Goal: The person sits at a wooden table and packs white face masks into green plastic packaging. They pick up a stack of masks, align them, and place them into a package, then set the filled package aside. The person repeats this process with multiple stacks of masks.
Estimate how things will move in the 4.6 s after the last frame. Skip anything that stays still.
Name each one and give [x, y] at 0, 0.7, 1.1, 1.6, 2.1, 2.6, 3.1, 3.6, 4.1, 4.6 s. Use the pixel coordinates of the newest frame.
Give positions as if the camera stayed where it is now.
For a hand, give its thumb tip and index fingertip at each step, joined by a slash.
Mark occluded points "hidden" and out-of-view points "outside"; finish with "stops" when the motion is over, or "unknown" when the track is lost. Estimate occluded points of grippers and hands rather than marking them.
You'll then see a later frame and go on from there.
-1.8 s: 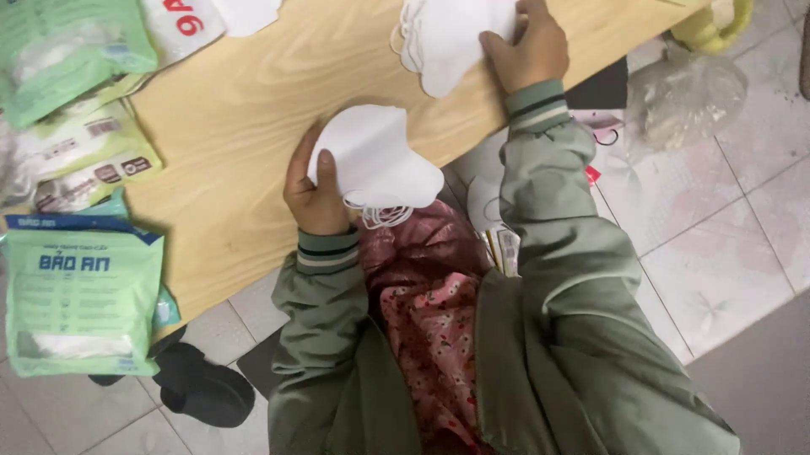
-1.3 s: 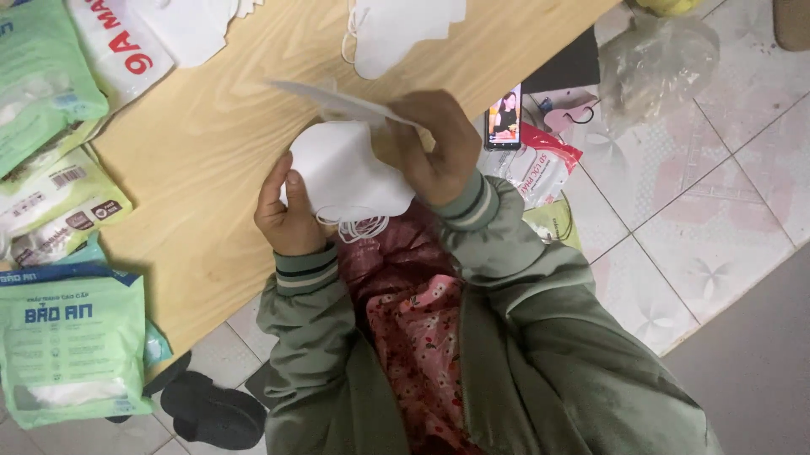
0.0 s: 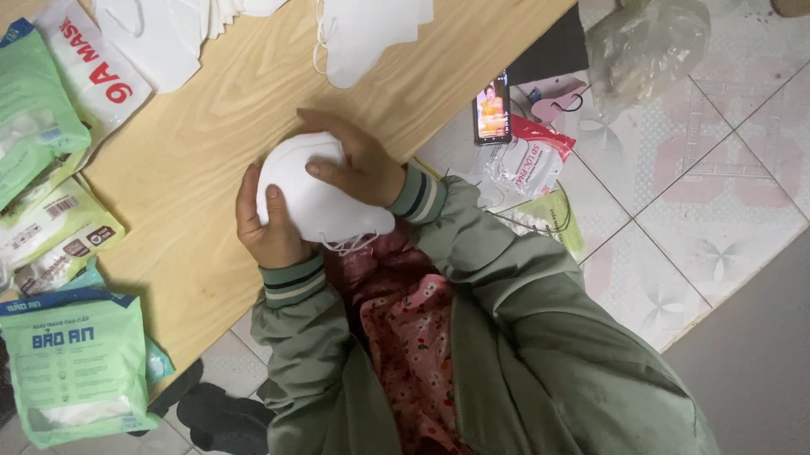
stack of white face masks: [319, 192] [326, 199] [326, 197] [329, 200] [330, 200] [324, 204] [325, 202] [329, 200] [333, 205] [332, 213]
white face mask: [370, 30] [372, 20] [346, 23] [383, 39] [452, 25] [343, 202] hidden hidden hidden hidden
white face mask: hidden hidden hidden hidden [349, 93] [349, 93] [349, 93] [391, 67] [377, 75] [297, 235]
left hand: [276, 186]/[255, 169] [276, 192]/[268, 179] [276, 192]/[268, 179] [277, 194]/[271, 181] [278, 196]/[270, 183] [247, 202]/[266, 182] [277, 195]/[262, 174] [282, 195]/[274, 181] [283, 197]/[278, 182] [258, 200]/[273, 182]
right hand: [305, 160]/[306, 112] [396, 34]/outside [403, 28]/[406, 26] [436, 48]/[429, 30] [522, 34]/[530, 14] [336, 146]/[330, 131] [400, 74]/[401, 59] [448, 57]/[461, 20] [449, 52]/[445, 32] [343, 169]/[326, 139]

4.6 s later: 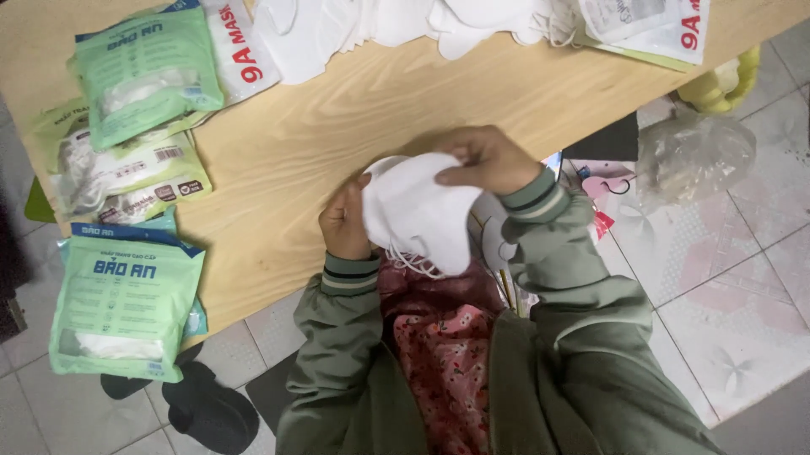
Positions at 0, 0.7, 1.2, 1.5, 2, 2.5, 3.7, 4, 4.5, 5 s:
white face mask: hidden hidden hidden hidden hidden hidden [465, 68] [461, 81] [506, 66] [455, 138]
left hand: [350, 186]/[365, 175] [368, 190]/[366, 176] [367, 192]/[366, 179] [370, 192]/[369, 179] [370, 192]/[369, 179] [370, 192]/[367, 179] [371, 193]/[370, 179] [370, 194]/[368, 181] [365, 192]/[363, 180] [349, 190]/[347, 178]
right hand: [432, 178]/[425, 150] [466, 45]/[462, 52] outside/[507, 8] outside outside outside [507, 46]/[506, 18] [509, 72]/[486, 40] [517, 80]/[535, 20] [489, 158]/[472, 116]

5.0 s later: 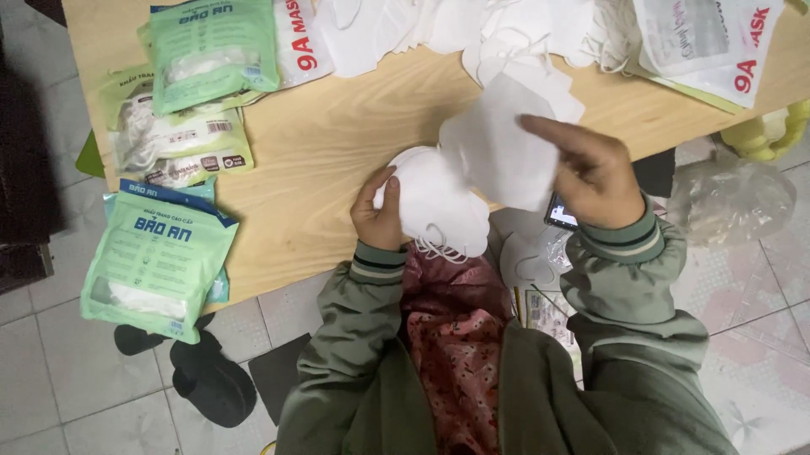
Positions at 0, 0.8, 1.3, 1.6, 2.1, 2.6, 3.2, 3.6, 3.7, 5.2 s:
white face mask: [509, 142] [440, 222] hidden hidden hidden hidden hidden hidden hidden hidden
white face mask: hidden [540, 99] [540, 99] [537, 96] [541, 90] [540, 137] [540, 142] [534, 121] [534, 107] hidden
white face mask: hidden hidden hidden hidden hidden hidden hidden [554, 167] [554, 167] [545, 150]
left hand: [390, 181]/[389, 169] [384, 179]/[400, 170] [387, 175]/[384, 160] [393, 177]/[396, 162] [396, 178]/[399, 166] [399, 180]/[400, 167] [403, 179]/[404, 165] [400, 177]/[401, 164] [396, 177]/[399, 164] [405, 184]/[406, 170]
right hand: [540, 165]/[529, 122] [420, 183]/[418, 169] [500, 149]/[506, 119] [517, 148]/[512, 129] [504, 133]/[506, 122] [512, 108]/[537, 110] [523, 136]/[532, 117] [536, 103]/[556, 89] [546, 91]/[578, 89] [531, 135]/[530, 117]

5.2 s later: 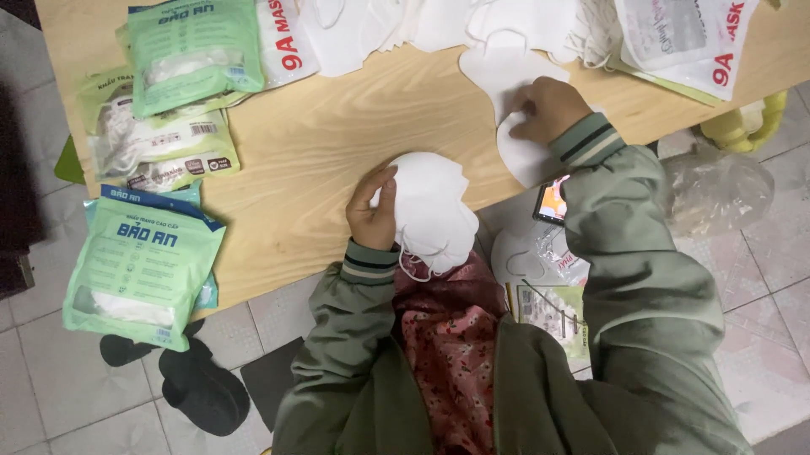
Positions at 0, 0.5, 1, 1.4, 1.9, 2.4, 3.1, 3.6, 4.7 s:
white face mask: [529, 145] [432, 193] hidden hidden hidden hidden hidden hidden hidden
white face mask: [504, 73] [504, 73] [504, 73] [507, 84] [486, 130] [486, 136] [421, 195] hidden hidden
white face mask: hidden hidden hidden hidden [518, 22] [518, 22] [518, 22] [527, 22] [434, 206]
left hand: [391, 182]/[392, 169] [375, 177]/[391, 162] [391, 180]/[386, 166] [391, 180]/[388, 165] [390, 179]/[387, 166] [385, 181]/[387, 168] [387, 181]/[387, 165] [395, 187]/[388, 170] [380, 188]/[390, 179]
right hand: [515, 131]/[514, 113] [442, 155]/[452, 143] [449, 154]/[457, 144] [506, 137]/[513, 107] [473, 147]/[462, 108] [492, 114]/[498, 98] [431, 158]/[436, 157] [547, 43]/[582, 27] [452, 163]/[443, 157]

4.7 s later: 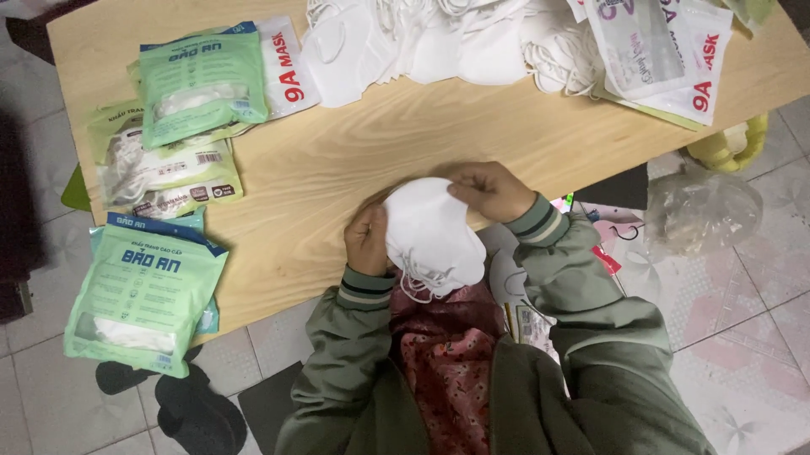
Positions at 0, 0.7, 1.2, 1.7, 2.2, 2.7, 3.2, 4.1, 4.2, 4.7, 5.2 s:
stack of white face masks: [432, 238] [429, 235] [407, 227] [401, 228] [392, 229] [400, 228] [411, 237] [418, 229] stops
bunch of white face masks: [349, 53] [349, 53] [341, 46] [345, 59] [330, 55] [500, 129] [510, 115] [498, 112] stops
left hand: [380, 211]/[390, 202] [389, 209]/[387, 196] [365, 211]/[362, 198] [354, 212]/[351, 200] [346, 215]/[343, 203] [352, 211]/[347, 200] [370, 209]/[368, 194] [380, 200]/[380, 188] stops
right hand: [449, 186]/[441, 180] [385, 111]/[408, 79] [344, 68]/[386, 56] [370, 79]/[386, 76] [343, 77]/[374, 41] [511, 112]/[518, 77] [552, 124]/[582, 94] [559, 155]/[553, 120] [560, 154]/[568, 108] [579, 142]/[599, 120] [585, 143]/[584, 129]

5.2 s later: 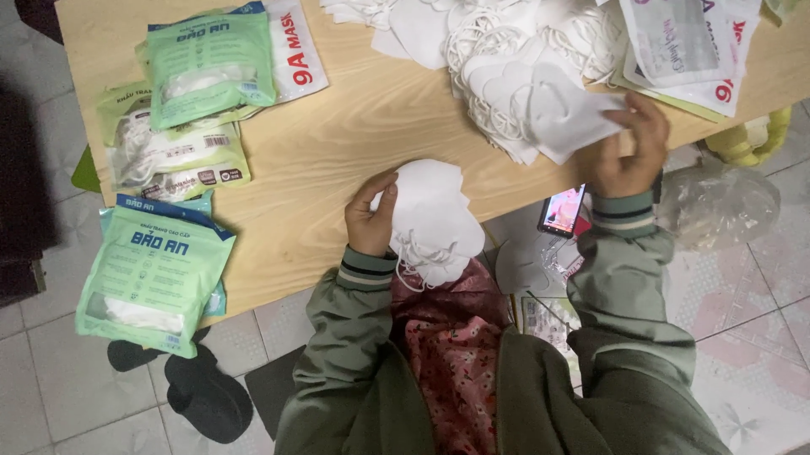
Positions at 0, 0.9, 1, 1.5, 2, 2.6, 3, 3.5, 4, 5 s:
stack of white face masks: [432, 220] [430, 219] [431, 219] [432, 220] [431, 220] [427, 196] [427, 201] [434, 199] [422, 178] [442, 182]
white face mask: [570, 119] [434, 214] [434, 214] hidden hidden hidden hidden hidden hidden hidden
white face mask: hidden [547, 109] [547, 109] [548, 111] [554, 124] [525, 150] [435, 185] [441, 191] [424, 217] [427, 254]
left hand: [392, 186]/[395, 175] [385, 182]/[395, 171] [389, 184]/[395, 173] [392, 185]/[396, 174] [392, 186]/[396, 174] [383, 162]/[384, 151] [383, 164]/[392, 148] [377, 167]/[396, 150] [392, 199]/[367, 174] [402, 246]/[410, 237]
right hand: [608, 130]/[607, 115] [422, 170]/[424, 166] [427, 168]/[428, 159] [579, 109]/[596, 93] [601, 108]/[598, 83] [563, 141]/[557, 133] [456, 144]/[458, 134] [447, 150]/[454, 140] [446, 204]/[446, 171] [434, 248]/[432, 244]

